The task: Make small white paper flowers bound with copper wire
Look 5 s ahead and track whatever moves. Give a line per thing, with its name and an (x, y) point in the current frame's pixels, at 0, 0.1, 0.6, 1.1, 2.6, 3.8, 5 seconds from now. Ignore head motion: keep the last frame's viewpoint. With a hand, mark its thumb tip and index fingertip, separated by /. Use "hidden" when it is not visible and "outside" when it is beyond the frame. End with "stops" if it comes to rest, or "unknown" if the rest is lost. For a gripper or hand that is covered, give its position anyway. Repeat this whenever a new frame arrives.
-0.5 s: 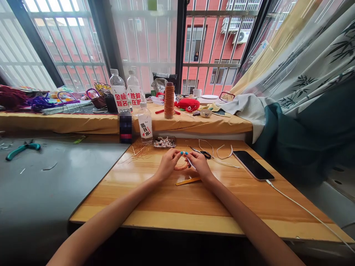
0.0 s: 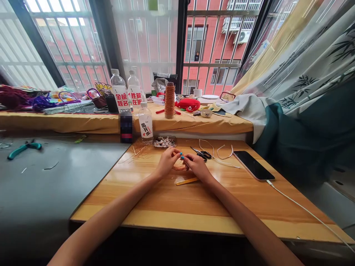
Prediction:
right hand: (182, 158)/(182, 163) (183, 156)/(182, 161) (185, 155)/(185, 158) stops

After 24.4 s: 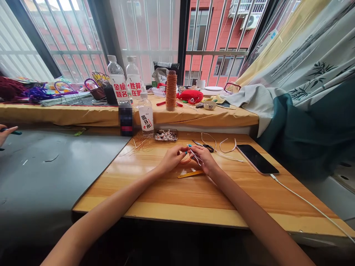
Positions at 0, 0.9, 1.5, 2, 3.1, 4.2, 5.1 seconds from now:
left hand: (186, 152)/(189, 151) (186, 153)/(188, 152) (183, 153)/(185, 152) (182, 150)/(182, 151) (185, 149)/(185, 152) (183, 146)/(181, 151) (185, 151)/(186, 153)
right hand: (189, 147)/(189, 148) (189, 147)/(189, 149) (187, 151)/(187, 156) (186, 151)/(187, 155) (187, 148)/(186, 150) (185, 152)/(186, 153) (191, 145)/(190, 147)

